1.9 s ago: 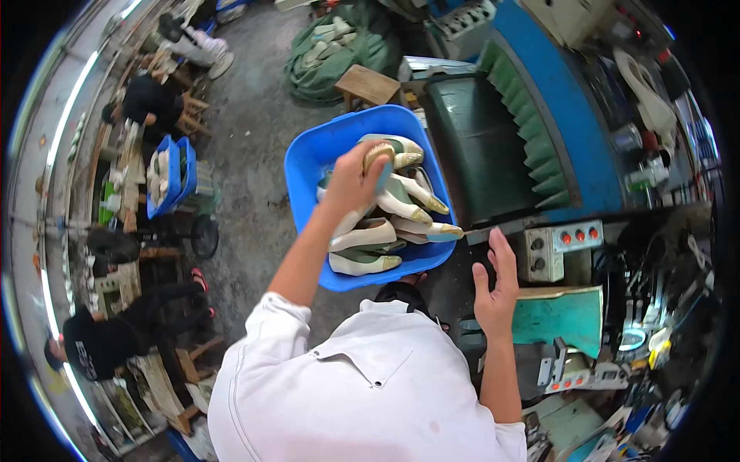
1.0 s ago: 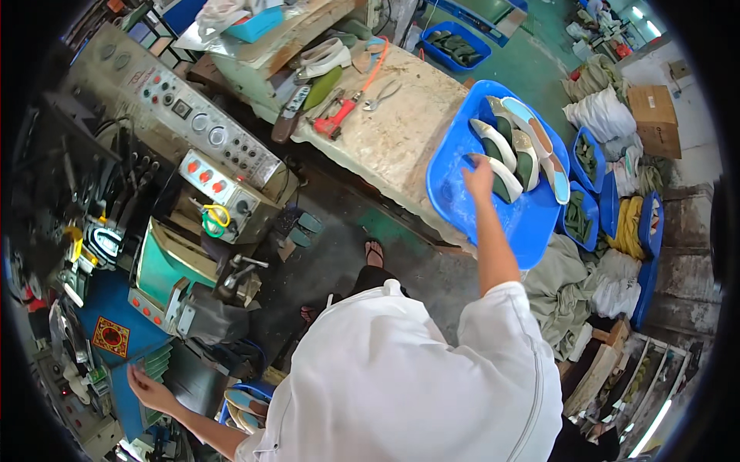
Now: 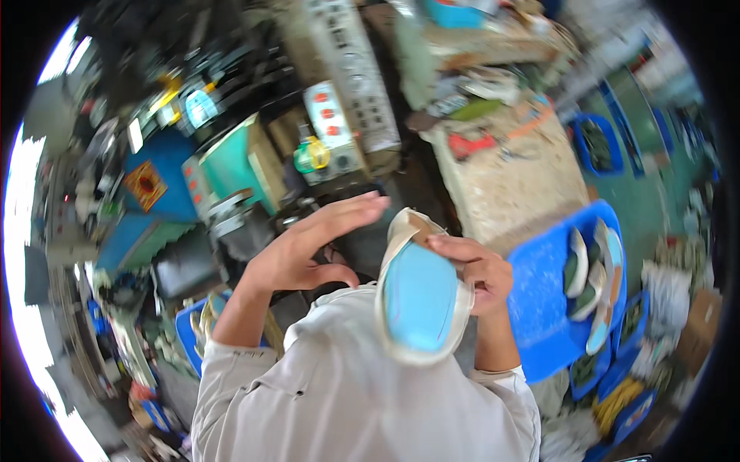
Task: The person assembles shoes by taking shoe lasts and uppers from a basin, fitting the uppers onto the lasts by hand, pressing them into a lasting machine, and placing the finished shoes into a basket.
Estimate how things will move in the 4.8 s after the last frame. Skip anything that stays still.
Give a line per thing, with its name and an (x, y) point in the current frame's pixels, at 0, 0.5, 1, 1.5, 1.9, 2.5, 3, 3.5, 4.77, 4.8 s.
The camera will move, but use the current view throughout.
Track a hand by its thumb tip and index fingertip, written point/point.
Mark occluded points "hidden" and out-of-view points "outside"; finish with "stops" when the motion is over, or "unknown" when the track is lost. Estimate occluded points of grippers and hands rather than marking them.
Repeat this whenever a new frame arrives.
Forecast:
cream shoe with blue insole on green last: (421, 289) (205, 256) (208, 204) (220, 137) (222, 136) (222, 137) (217, 138) (228, 136) (235, 130) (234, 130)
left hand: (362, 284)/(380, 216) (193, 271)/(182, 252) (207, 219)/(188, 195) (200, 128)/(205, 129) (198, 125)/(207, 126) (198, 134)/(197, 138) (202, 118)/(194, 104) (216, 141)/(223, 136) (224, 138)/(232, 137) (224, 140)/(232, 139)
right hand: (435, 276)/(468, 274) (222, 247)/(227, 226) (211, 199)/(223, 178) (217, 108)/(235, 112) (216, 105)/(233, 112) (229, 114)/(238, 127) (224, 115)/(237, 127) (227, 113)/(233, 127) (222, 111)/(230, 121) (219, 114)/(228, 122)

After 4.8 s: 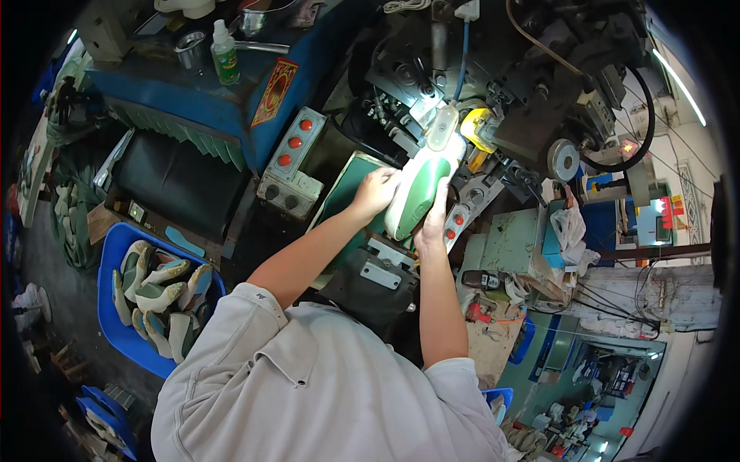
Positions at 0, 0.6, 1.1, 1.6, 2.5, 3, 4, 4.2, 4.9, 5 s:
cream shoe with blue insole on green last: (422, 187) (425, 191) (430, 195) (428, 188) (430, 189) (432, 189) (474, 325) (468, 334) (259, 420) (175, 408)
left hand: (398, 173)/(398, 175) (286, 268)/(283, 259) (291, 274)/(289, 265) (297, 243)/(298, 234) (266, 266)/(269, 259) (283, 237)/(287, 229) (446, 307)/(458, 280) (447, 319)/(463, 296) (296, 361)/(282, 335) (223, 344)/(208, 321)
right hand: (448, 180)/(425, 173) (407, 192)/(414, 176) (402, 190)/(401, 178) (404, 199)/(406, 182) unknown

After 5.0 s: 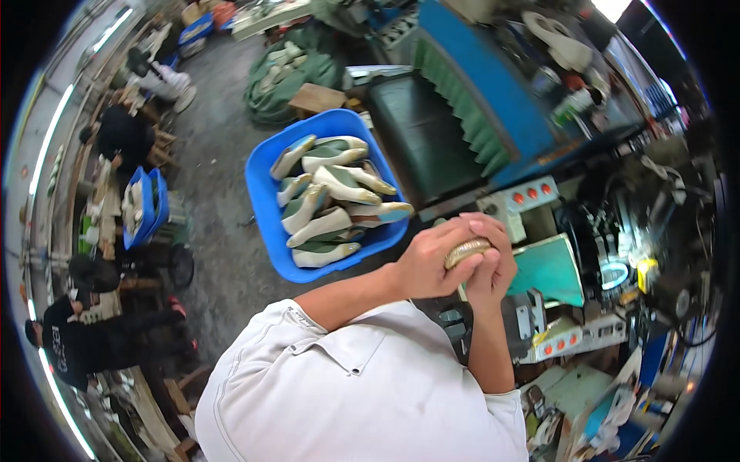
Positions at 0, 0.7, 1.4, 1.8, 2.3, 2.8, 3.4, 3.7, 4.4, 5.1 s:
cream shoe with blue insole on green last: (467, 253) (352, 172) hidden hidden hidden (337, 165) stops
cream shoe with blue insole on green last: hidden hidden outside outside outside (508, 355) (540, 346) (539, 351) (551, 355) (579, 297)
left hand: (477, 260)/(481, 236) (343, 142)/(345, 127) (575, 239)/(594, 224) (576, 323)/(593, 317) outside (495, 333)/(512, 334) (526, 344)/(552, 322) (527, 338)/(541, 333) (550, 371)/(564, 376) (589, 285)/(585, 281)
right hand: (489, 249)/(473, 224) (492, 361)/(501, 356) outside outside outside (511, 366)/(529, 362) (531, 357)/(553, 341) (531, 360)/(553, 346) (538, 351)/(554, 349) (599, 307)/(589, 307)

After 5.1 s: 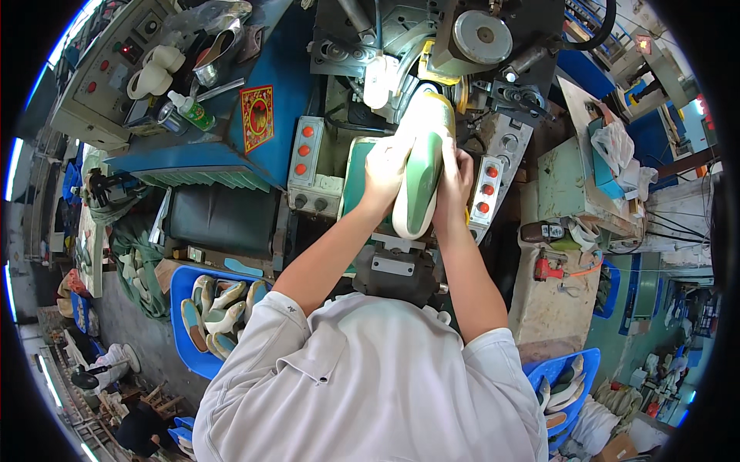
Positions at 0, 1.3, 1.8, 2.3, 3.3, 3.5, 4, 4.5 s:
cream shoe with blue insole on green last: (422, 164) (416, 149) (415, 148) (411, 144) (399, 143) (400, 142) (416, 146) (426, 142)
left hand: (413, 146)/(411, 143) (417, 124)/(411, 100) (425, 123)/(419, 92) (380, 137)/(381, 136) (384, 120)/(398, 129) (383, 120)/(400, 129) (400, 125)/(411, 135) (370, 181)/(381, 186)
right hand: (451, 143)/(449, 151) (439, 133)/(431, 148) (435, 133)/(424, 146) (437, 130)/(420, 137) (431, 128)/(409, 142) (430, 128)/(409, 143) (444, 129)/(424, 140) (425, 143)/(423, 142)

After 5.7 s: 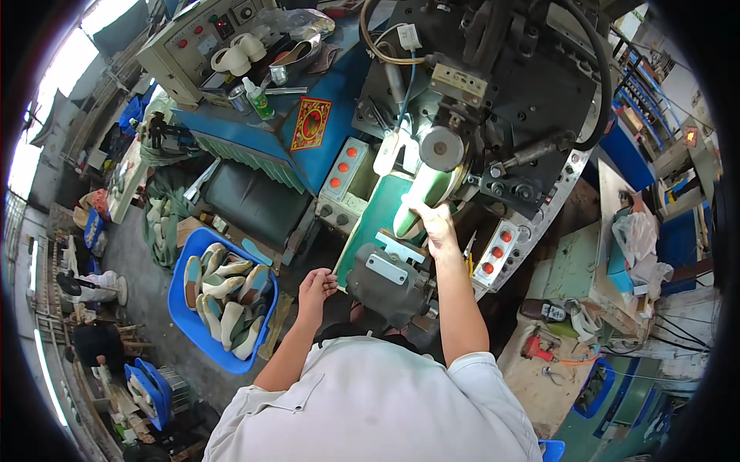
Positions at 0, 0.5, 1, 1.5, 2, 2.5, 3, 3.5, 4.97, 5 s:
cream shoe with blue insole on green last: (425, 194) (428, 193) (431, 189) (435, 188) (415, 233) (421, 305) (341, 328) (229, 262) hidden hidden
left hand: (321, 271)/(329, 271) (322, 257)/(329, 257) (307, 254)/(315, 254) (321, 233)/(329, 234) (403, 206)/(394, 179) (429, 311)/(432, 276) (361, 332)/(353, 299) (231, 266)/(225, 251) (456, 367)/(481, 364) (456, 379)/(484, 377)
right hand: (408, 201)/(409, 193) (448, 189)/(432, 190) (451, 190)/(438, 187) (453, 187)/(441, 181) (426, 234)/(427, 232) (437, 307)/(443, 278) (346, 338)/(336, 295) (249, 295)/(245, 264) outside (490, 461)/outside

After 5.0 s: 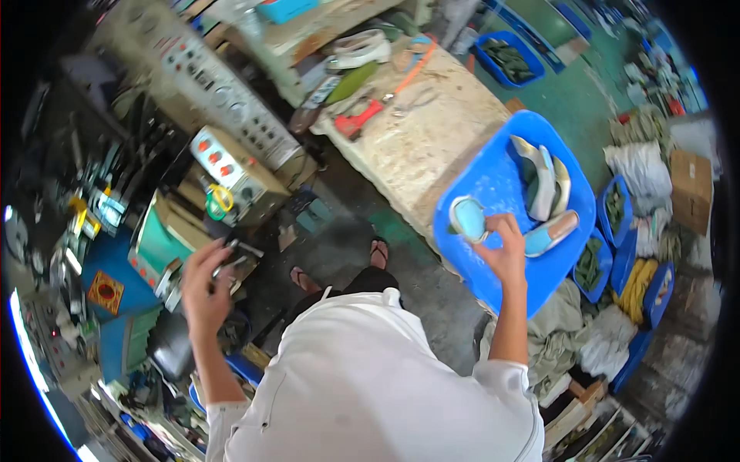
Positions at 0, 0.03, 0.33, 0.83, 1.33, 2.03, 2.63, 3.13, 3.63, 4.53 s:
cream shoe with blue insole on green last: (468, 219) (452, 229) (221, 340) (184, 325) (168, 317) (173, 312) (154, 316) (142, 269) (144, 214) (141, 213)
left hand: (220, 274)/(216, 251) (243, 275)/(240, 249) (210, 354)/(205, 305) (187, 345)/(170, 334) (175, 329)/(157, 331) (180, 328)/(168, 339) (163, 324)/(139, 320) (138, 280)/(131, 256) (125, 210)/(132, 209) (117, 206)/(130, 204)
right hand: (477, 244)/(489, 231) (461, 249)/(474, 237) (251, 330)/(235, 323) (199, 309)/(182, 308) (179, 304)/(159, 303) (187, 292)/(175, 291) (172, 317)/(158, 318) (140, 268)/(141, 239) (127, 192)/(142, 188) (125, 185)/(141, 185)

